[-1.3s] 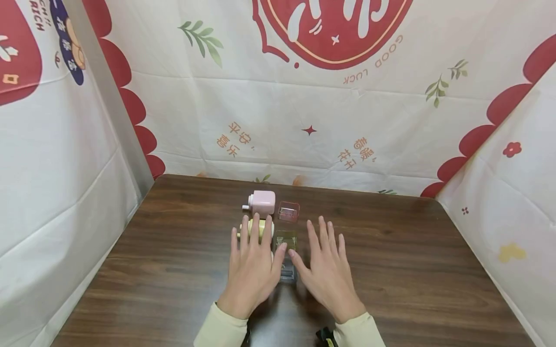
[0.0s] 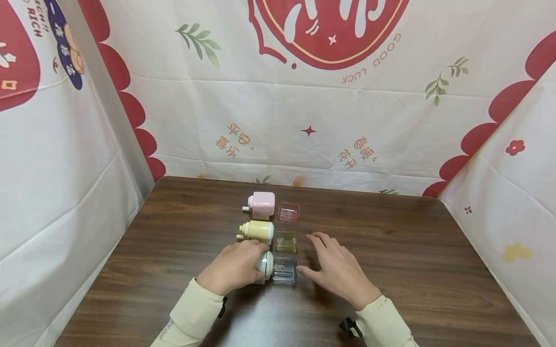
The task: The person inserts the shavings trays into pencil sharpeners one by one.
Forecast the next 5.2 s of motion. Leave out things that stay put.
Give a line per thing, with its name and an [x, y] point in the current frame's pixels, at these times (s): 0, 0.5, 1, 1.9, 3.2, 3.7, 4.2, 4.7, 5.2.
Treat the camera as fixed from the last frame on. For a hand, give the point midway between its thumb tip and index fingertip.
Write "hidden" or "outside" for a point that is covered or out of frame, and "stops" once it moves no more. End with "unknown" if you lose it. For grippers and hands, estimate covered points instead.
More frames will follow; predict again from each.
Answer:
clear grey shavings tray: [285, 272] [285, 270] [283, 270] [279, 271] [276, 272] [275, 273] [276, 273] [273, 274] hidden
right hand: [312, 251] [299, 261] [296, 271] [290, 272] [281, 270] [298, 272] [290, 279] [283, 277] [283, 279]

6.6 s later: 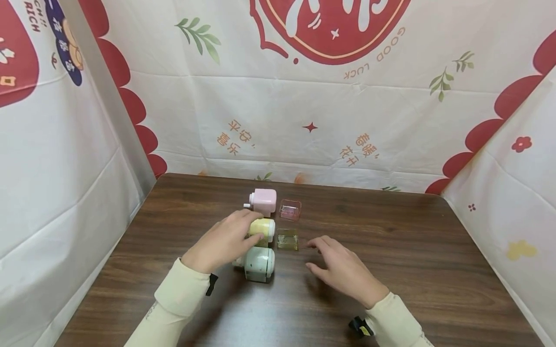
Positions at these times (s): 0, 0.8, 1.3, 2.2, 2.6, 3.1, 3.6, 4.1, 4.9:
right hand: [316, 255] [310, 256] [311, 255] [302, 233] [302, 238] [303, 240] [299, 240] [293, 239] [286, 239]

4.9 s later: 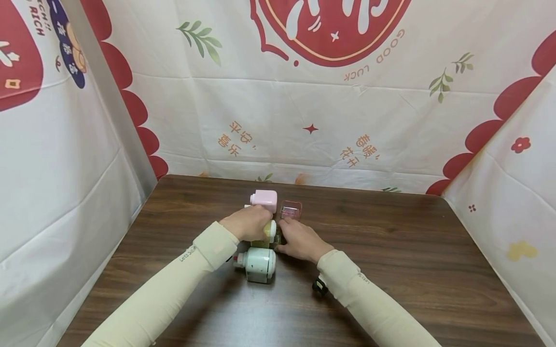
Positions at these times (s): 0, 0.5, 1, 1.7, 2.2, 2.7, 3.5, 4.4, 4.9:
left hand: [275, 235] [275, 235] [274, 235] [274, 235] [275, 235] [274, 235] [274, 234] [273, 234] [282, 224]
right hand: [287, 240] [292, 235] [299, 243] [292, 241] [292, 241] [289, 241] [283, 240] [297, 241] [303, 246]

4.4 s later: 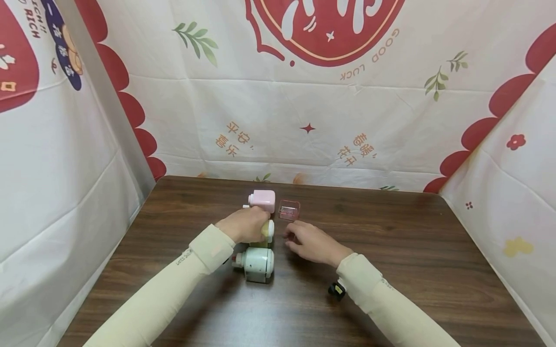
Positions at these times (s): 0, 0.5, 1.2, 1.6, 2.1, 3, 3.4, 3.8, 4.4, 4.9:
left hand: [271, 234] [280, 223] [276, 192] [275, 203] [274, 208] stops
right hand: [295, 240] [302, 245] [301, 247] [301, 247] [302, 247] [308, 207] [304, 209] [304, 212] [296, 213] [293, 213]

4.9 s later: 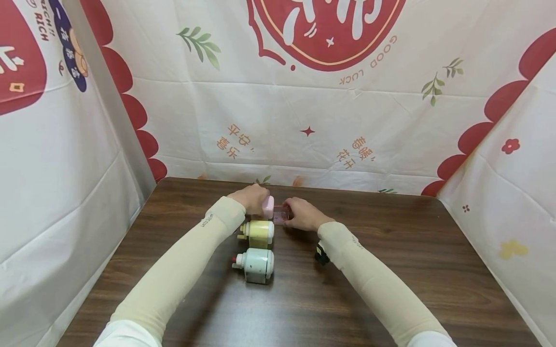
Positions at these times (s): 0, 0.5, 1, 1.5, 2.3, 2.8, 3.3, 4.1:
right hand: [293, 215] [286, 214] [283, 213] [282, 214] [290, 219] [284, 218] [285, 219] [293, 227]

